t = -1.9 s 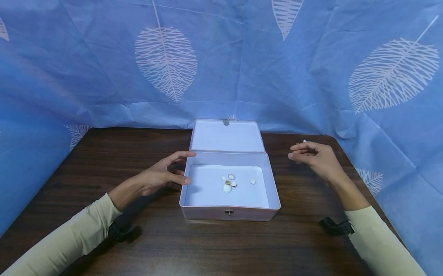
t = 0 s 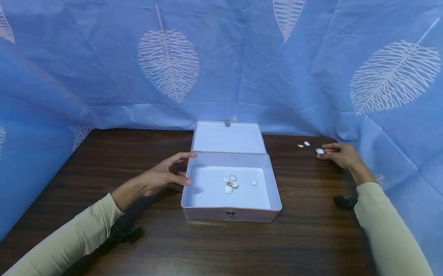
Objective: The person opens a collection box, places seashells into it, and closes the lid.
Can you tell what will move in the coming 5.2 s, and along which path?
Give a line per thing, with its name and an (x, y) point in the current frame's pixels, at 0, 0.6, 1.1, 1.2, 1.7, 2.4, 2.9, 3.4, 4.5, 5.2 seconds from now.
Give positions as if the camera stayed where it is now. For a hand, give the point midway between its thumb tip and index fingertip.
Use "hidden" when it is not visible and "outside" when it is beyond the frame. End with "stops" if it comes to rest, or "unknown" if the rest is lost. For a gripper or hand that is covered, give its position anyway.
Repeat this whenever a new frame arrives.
large round white seashell: (320, 151) (320, 149) (316, 146) (314, 145) (299, 147) (280, 149) (267, 150) (253, 156) (237, 187) (237, 187)
right hand: (326, 151) (325, 150) (322, 148) (320, 147) (304, 149) (285, 151) (271, 153) (258, 158) (276, 149) (303, 139)

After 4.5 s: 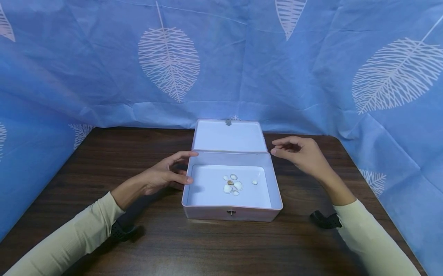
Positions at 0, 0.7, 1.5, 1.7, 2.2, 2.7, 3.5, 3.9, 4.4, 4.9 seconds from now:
small pointed white seashell: (302, 145) (302, 145) (302, 145) (302, 146) (301, 144) (300, 145) (289, 143) (279, 146) (272, 145) (253, 154)
right hand: (277, 148) (305, 137) (308, 142) (308, 143) (309, 146) (307, 146) (293, 145) (284, 147) (277, 148) (259, 156)

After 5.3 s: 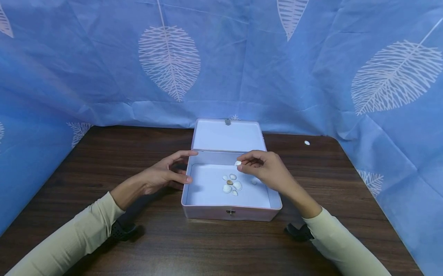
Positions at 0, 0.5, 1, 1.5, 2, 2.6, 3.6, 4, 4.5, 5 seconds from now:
small pointed white seashell: (237, 163) (222, 181) stops
right hand: (243, 165) (233, 170) (243, 165) (256, 160) (260, 156) (276, 149) (316, 136) (317, 141) (314, 142) (313, 143)

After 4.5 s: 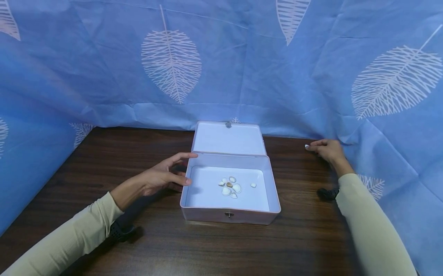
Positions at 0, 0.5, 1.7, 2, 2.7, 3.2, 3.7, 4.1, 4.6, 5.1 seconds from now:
small oval white seashell: (307, 146) (307, 146) (306, 146) (300, 149) (285, 151) (275, 150) (265, 149) (256, 154) (250, 159) (230, 177)
right hand: (315, 146) (314, 147) (315, 146) (310, 147) (293, 150) (282, 149) (271, 148) (262, 153) (257, 157) (263, 153)

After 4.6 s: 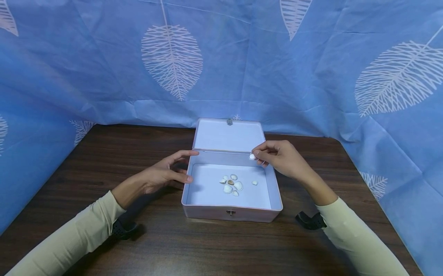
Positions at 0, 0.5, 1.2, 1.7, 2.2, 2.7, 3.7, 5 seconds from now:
pink tin box with hinged lid: (231, 174) (231, 174) (231, 174) (231, 174) (231, 174) (231, 174) (232, 167) (234, 154)
small oval white seashell: (252, 156) (233, 173) stops
left hand: (200, 166) (201, 165) (194, 141) (195, 131) (201, 129) (203, 129) (202, 120) (198, 110)
right hand: (259, 154) (264, 151) (278, 136) (275, 133) (271, 129) (268, 129) (271, 121) (277, 107)

